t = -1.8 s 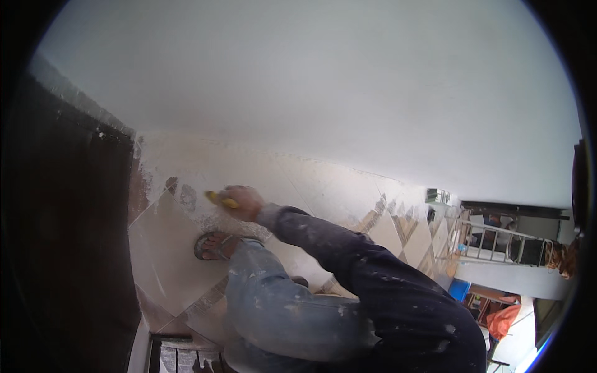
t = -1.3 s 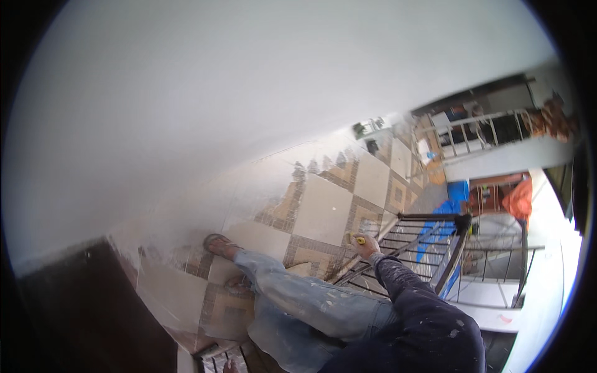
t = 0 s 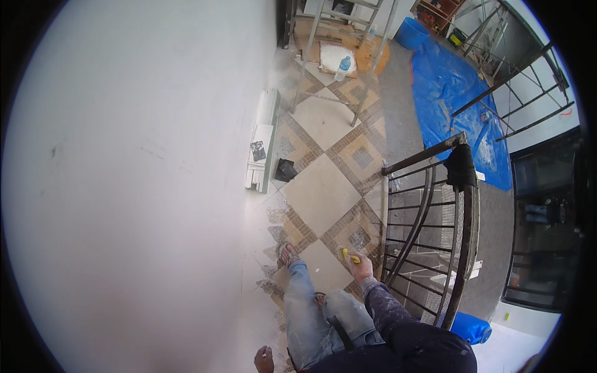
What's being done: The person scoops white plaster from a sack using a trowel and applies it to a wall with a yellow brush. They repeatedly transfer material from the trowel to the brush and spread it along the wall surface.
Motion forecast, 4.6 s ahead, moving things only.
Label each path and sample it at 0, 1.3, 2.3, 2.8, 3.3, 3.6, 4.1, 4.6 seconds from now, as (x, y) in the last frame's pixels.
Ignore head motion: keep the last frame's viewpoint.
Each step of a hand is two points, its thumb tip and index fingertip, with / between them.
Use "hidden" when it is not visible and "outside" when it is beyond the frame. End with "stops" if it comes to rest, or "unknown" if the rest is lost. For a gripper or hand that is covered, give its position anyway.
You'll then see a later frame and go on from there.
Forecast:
yellow-handled paintbrush: (350, 256) (261, 124) (248, 190) (259, 187) (261, 163) (263, 157) (254, 164) (255, 136)
plaster-stained dark scraper trowel: (265, 352) (261, 183) (287, 314) (289, 325) (288, 320) (288, 315) (290, 301) (288, 296)
left hand: (269, 349)/(265, 346) (270, 185)/(258, 192) (297, 315)/(286, 320) (299, 332)/(298, 325) (299, 324)/(296, 323) (298, 321)/(296, 319) (299, 309)/(299, 304) (301, 296)/(293, 303)
right hand: (348, 258)/(349, 253) (263, 131)/(263, 128) (254, 192)/(252, 190) (264, 194)/(263, 191) (265, 169)/(264, 166) (269, 165)/(267, 164) (260, 168)/(257, 167) (255, 138)/(257, 139)

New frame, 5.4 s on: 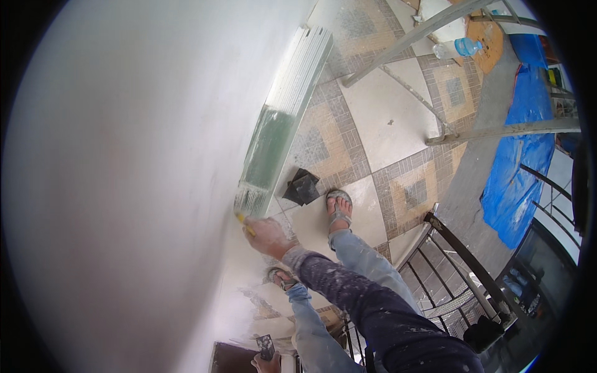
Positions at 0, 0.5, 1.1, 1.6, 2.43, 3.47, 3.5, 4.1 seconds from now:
yellow-handled paintbrush: (243, 221) (243, 202) (240, 234) (259, 207) (298, 195) (255, 239) (253, 234) (240, 230)
plaster-stained dark scraper trowel: (265, 347) (256, 346) (260, 345) (260, 342) (249, 302) (250, 299) (250, 299) (252, 306)
stack of black sandpaper sheets: (301, 187) (301, 187) (301, 187) (301, 187) (306, 176) (350, 145) stops
left hand: (278, 354)/(266, 353) (264, 357)/(264, 352) (269, 353)/(263, 352) (268, 350)/(258, 346) (259, 315)/(246, 308) (254, 309)/(242, 299) (254, 310)/(242, 300) (257, 317)/(245, 306)
right hand: (248, 220)/(249, 215) (242, 233)/(242, 226) (251, 240)/(248, 236) (256, 237)/(257, 232) (303, 200)/(303, 193) (262, 246)/(260, 242) (259, 242)/(258, 238) (246, 232)/(245, 229)

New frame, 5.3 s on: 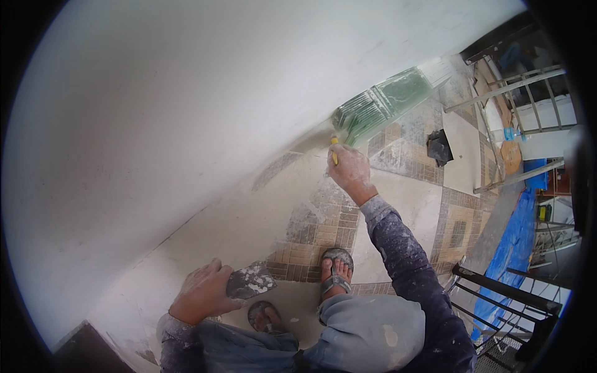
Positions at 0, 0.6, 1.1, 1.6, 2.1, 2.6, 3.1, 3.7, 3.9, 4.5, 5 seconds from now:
yellow-handled paintbrush: (335, 145) (307, 153) (342, 157) (334, 195) (293, 208) (275, 209) (263, 222) (343, 187) (344, 191) (325, 171) (297, 154)
plaster-stained dark scraper trowel: (250, 282) (259, 275) (277, 274) (284, 277) (296, 281) (289, 281) (279, 280) (277, 271) (281, 273) (289, 291) (287, 294)
left hand: (245, 305)/(229, 275) (252, 295)/(239, 267) (268, 293)/(260, 263) (273, 295)/(272, 264) (284, 296)/(282, 264) (278, 301)/(271, 265) (266, 300)/(264, 270) (259, 287)/(260, 260) (261, 289)/(261, 260) (274, 305)/(267, 282) (273, 303)/(268, 288)
right hand: (321, 162)/(321, 160) (311, 162)/(307, 162) (327, 179)/(326, 171) (321, 216)/(323, 213) (299, 231)/(299, 220) (288, 213)/(285, 206) (271, 225)/(267, 219) (341, 188)/(344, 188) (342, 191)/(344, 190) (319, 178)/(320, 173) (292, 167)/(294, 162)

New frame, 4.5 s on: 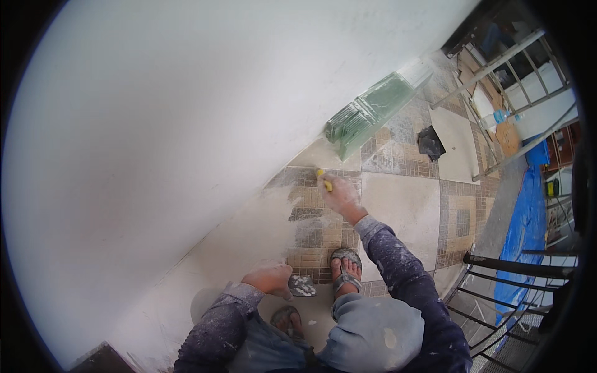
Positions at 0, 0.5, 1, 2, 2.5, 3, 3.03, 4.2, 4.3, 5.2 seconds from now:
yellow-handled paintbrush: (323, 177) (297, 166) (329, 147) (292, 191) (269, 212) (316, 213) (331, 211) (310, 172) (319, 177) (232, 198)
plaster-stained dark scraper trowel: (301, 285) (300, 288) (297, 288) (303, 289) (306, 296) (305, 295) (305, 295) (269, 269) (245, 282) outside
left hand: (289, 298)/(282, 279) (288, 297)/(283, 284) (284, 296)/(279, 284) (292, 296)/(287, 282) (293, 301)/(291, 287) (292, 299)/(290, 287) (292, 299)/(290, 287) (274, 278)/(267, 274) (257, 292)/(245, 289) outside
right hand: (318, 184)/(320, 180) (295, 177)/(296, 174) (331, 146)/(327, 150) (293, 200)/(291, 199) (278, 229)/(275, 223) (313, 228)/(312, 222) (321, 225)/(322, 220) (319, 183)/(314, 174) (322, 188)/(301, 180) (236, 196)/(232, 191)

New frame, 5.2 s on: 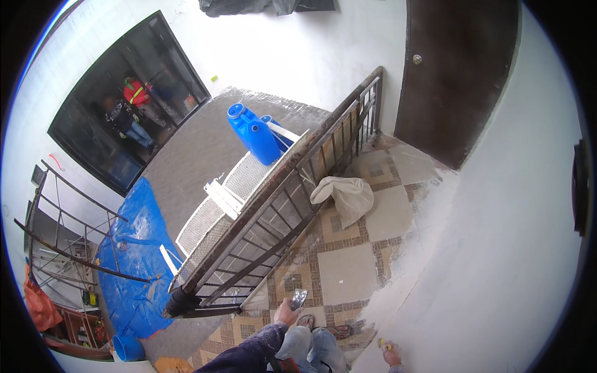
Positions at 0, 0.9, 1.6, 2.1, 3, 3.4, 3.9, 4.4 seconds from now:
yellow-handled paintbrush: (384, 345) (347, 326) (350, 318) (358, 313) (361, 337) (383, 312) (405, 284) (393, 284)
plaster-stained dark scraper trowel: (298, 299) (297, 319) (315, 321) (315, 321) (311, 322) (328, 309) (353, 301) (359, 290)
left hand: (304, 309)/(291, 301) (298, 327)/(294, 324) (315, 328)/(311, 326) (316, 328)/(311, 327) (311, 329)/(307, 327) (329, 317)/(325, 315) (353, 310)/(350, 309) (359, 299)/(356, 299)
right hand: (383, 347)/(385, 346) (347, 329)/(348, 327) (354, 320)/(354, 318) (362, 314)/(362, 313) (363, 337)/(362, 336) (383, 316)/(383, 313) (400, 295)/(400, 292) (393, 289)/(394, 289)

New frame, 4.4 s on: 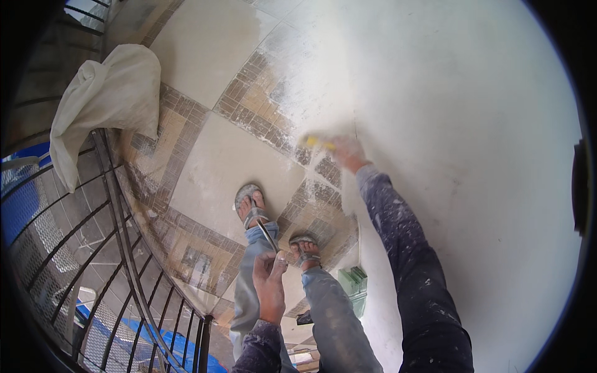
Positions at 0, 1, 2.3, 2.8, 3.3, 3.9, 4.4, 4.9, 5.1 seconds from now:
yellow-handled paintbrush: (315, 142) (319, 153) (346, 238) (349, 113) (354, 168) (355, 221) (354, 206) (354, 87) (356, 196)
plaster-stained dark scraper trowel: (268, 238) (277, 231) (287, 219) (299, 234) (298, 237) (300, 234) (298, 231) (296, 229) (300, 227)
left hand: (282, 257)/(278, 258) (290, 253)/(286, 255) (296, 239)/(292, 243) (309, 253)/(305, 257) (310, 256)/(306, 259) (310, 255)/(308, 258) (308, 250)/(305, 254) (304, 249)/(302, 253) (309, 247)/(308, 252)
right hand: (324, 151)/(323, 146) (330, 162)/(324, 160) (350, 236)/(348, 233) (362, 135)/(361, 132) (354, 209)/(353, 206) (353, 223)/(355, 222) (351, 211)/(354, 210) (347, 98)/(343, 106) (353, 204)/(353, 204)

